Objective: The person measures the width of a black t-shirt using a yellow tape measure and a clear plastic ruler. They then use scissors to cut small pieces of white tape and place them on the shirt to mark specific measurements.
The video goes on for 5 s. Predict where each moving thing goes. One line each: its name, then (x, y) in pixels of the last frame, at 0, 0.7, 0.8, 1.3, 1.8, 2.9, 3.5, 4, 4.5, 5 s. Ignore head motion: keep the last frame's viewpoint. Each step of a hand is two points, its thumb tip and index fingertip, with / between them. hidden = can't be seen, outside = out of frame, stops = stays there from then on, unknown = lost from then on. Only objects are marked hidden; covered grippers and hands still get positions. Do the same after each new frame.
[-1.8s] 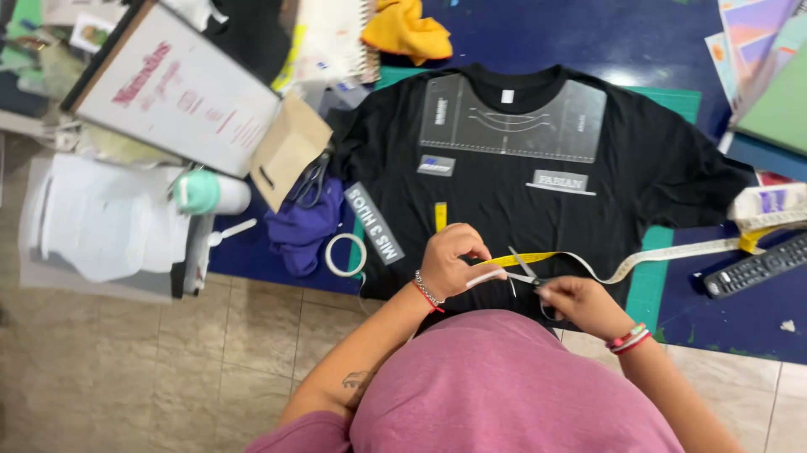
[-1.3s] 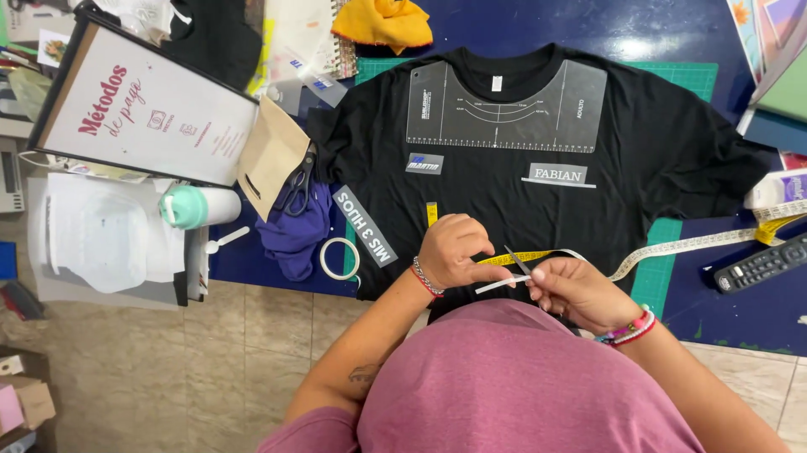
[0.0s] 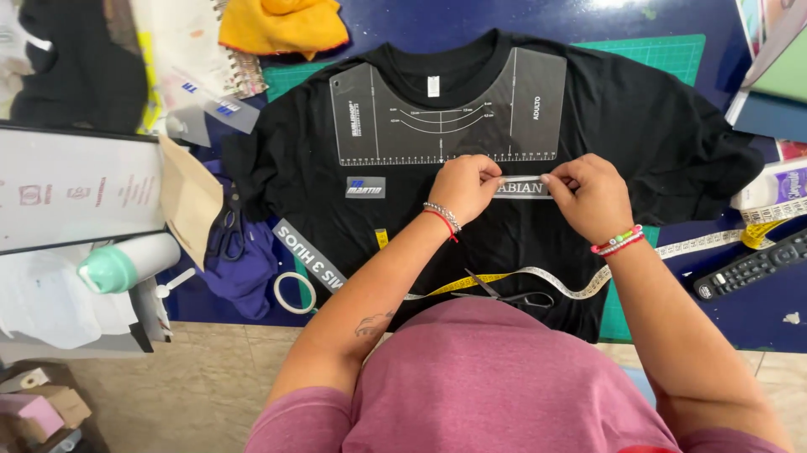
black-handled scissors: (507, 298) (507, 298) (507, 298) (507, 298) (507, 298) (507, 298) (507, 298) (509, 293) (524, 282) (493, 321)
strip of white tape: hidden hidden hidden hidden hidden hidden hidden (340, 316) (336, 333) (329, 344)
left hand: (500, 182)/(502, 175) (501, 178)/(500, 175) (501, 177)/(500, 175) (498, 174)/(499, 174) (498, 174)/(499, 175) (520, 226)/(521, 180) (255, 330)/(256, 322) (359, 330)/(345, 322) (345, 351)/(342, 344) (340, 363)/(339, 358)
right hand: (548, 177)/(553, 178) (543, 172)/(556, 180) (541, 172)/(556, 180) (543, 175)/(566, 180) (508, 201)/(512, 171) (542, 199)/(550, 172) (512, 252)/(512, 234) (513, 320)/(519, 299) (535, 325)/(535, 302) (492, 369)/(482, 337)

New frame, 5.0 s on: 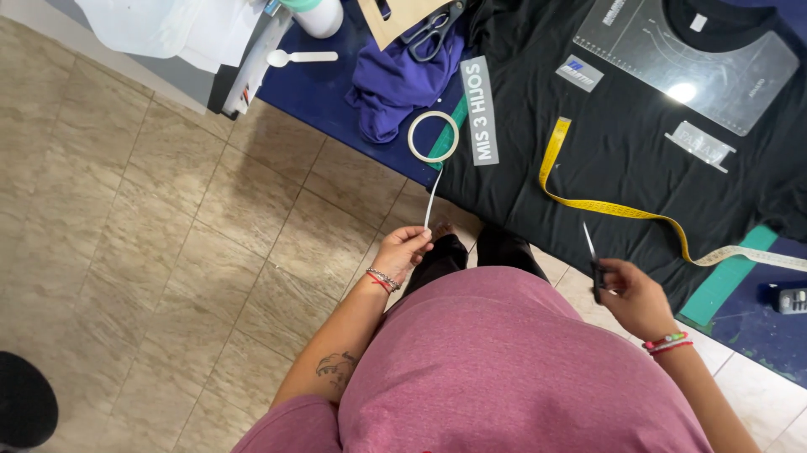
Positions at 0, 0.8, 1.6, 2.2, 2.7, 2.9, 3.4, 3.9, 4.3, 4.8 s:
black-handled scissors: (594, 264) (455, 213) (484, 219) (563, 216) (583, 215) stops
strip of white tape: (429, 210) (424, 217) (414, 204) (529, 185) (552, 159) (567, 132) (576, 106) (578, 83) stops
left hand: (430, 234)/(427, 231) (423, 234)/(420, 233) (416, 228)/(413, 225) (520, 202)/(516, 196) (540, 166)/(538, 162) (548, 115)/(548, 117) (571, 86)/(559, 76) (580, 56)/(583, 47) stops
right hand: (600, 294)/(600, 264) (452, 226)/(453, 225) (490, 249)/(494, 215) (579, 200)/(594, 168) (581, 145)/(585, 137) (588, 140)/(588, 136) (603, 101)/(599, 105) (592, 90)/(596, 98) stops

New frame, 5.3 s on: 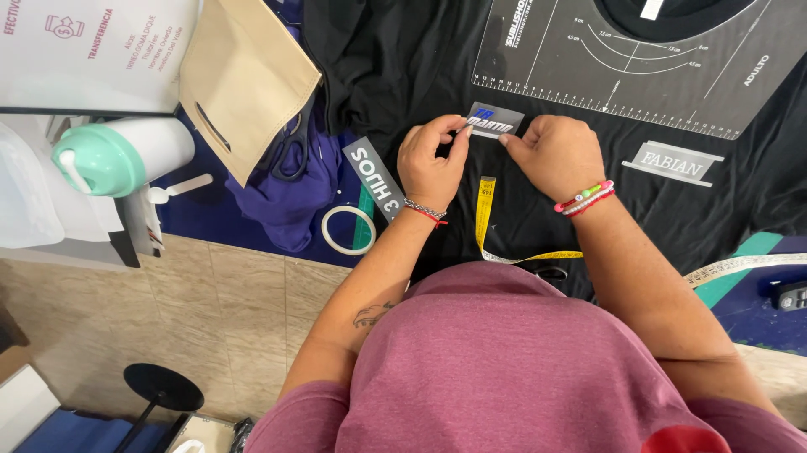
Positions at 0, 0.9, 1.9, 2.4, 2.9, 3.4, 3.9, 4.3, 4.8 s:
black-handled scissors: (550, 272) (550, 272) (550, 272) (550, 272) (550, 272) (550, 272) (550, 272) (515, 280) (519, 283)
strip of white tape: hidden hidden hidden hidden hidden (315, 297) (311, 318) stops
left hand: (467, 127)/(460, 118) (459, 176)/(460, 130) (479, 185)/(476, 136) (308, 260)/(304, 255) (371, 274)/(364, 269) (309, 317)/(306, 318) (305, 344)/(302, 338) (309, 346)/(306, 340) (307, 339)/(305, 336)
right hand: (511, 140)/(527, 151) (511, 138)/(530, 146) (528, 146)/(542, 148) (496, 217)/(501, 215) (382, 251)/(381, 236) (363, 207)/(374, 202) (470, 300)/(471, 290) (543, 292)/(538, 271) (554, 310)/(541, 279)

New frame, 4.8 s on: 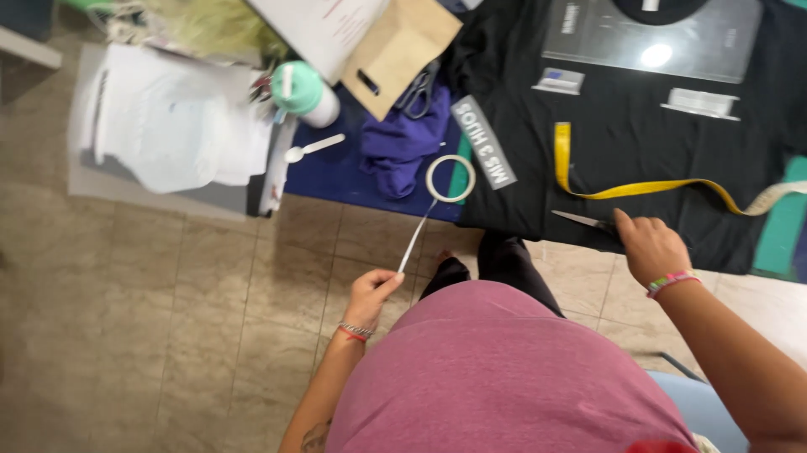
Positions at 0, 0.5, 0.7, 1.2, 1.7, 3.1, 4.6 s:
black-handled scissors: (599, 224) (460, 264) (445, 254) (458, 260) (572, 221) (610, 215) (610, 215)
strip of white tape: (409, 252) (409, 255) (407, 255) (395, 251) (458, 205) (575, 84) (567, 67)
left hand: (402, 277)/(399, 278) (404, 277)/(402, 274) (402, 277)/(401, 274) (391, 269)/(391, 265) (451, 209)/(460, 203) (547, 77)/(553, 79) (549, 63)/(548, 58)
right hand: (639, 240)/(619, 213) (460, 276)/(456, 274) (447, 264)/(441, 261) (467, 286)/(463, 258) (585, 248)/(586, 218) (599, 85)/(593, 84) (594, 71)/(595, 69)

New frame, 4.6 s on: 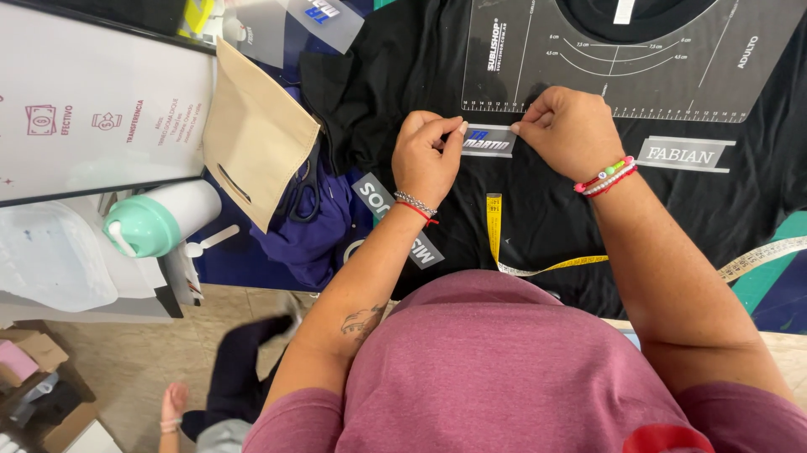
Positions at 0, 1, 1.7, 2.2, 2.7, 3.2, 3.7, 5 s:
yellow and white tape measure: (586, 259) (586, 259) (643, 259) (573, 216) (615, 175) (612, 163) (611, 163) (603, 163)
left hand: (462, 128)/(461, 120) (473, 173)/(486, 133) (495, 218)/(490, 216) (458, 188)/(459, 179) (453, 159)/(454, 156) (450, 153)/(449, 150) stops
right hand: (528, 129)/(530, 125) (524, 131)/(549, 121) (555, 274)/(562, 265) (645, 245)/(650, 239) (745, 185)/(752, 183) (737, 165)/(766, 163) (734, 165)/(767, 171) (734, 162)/(769, 170)

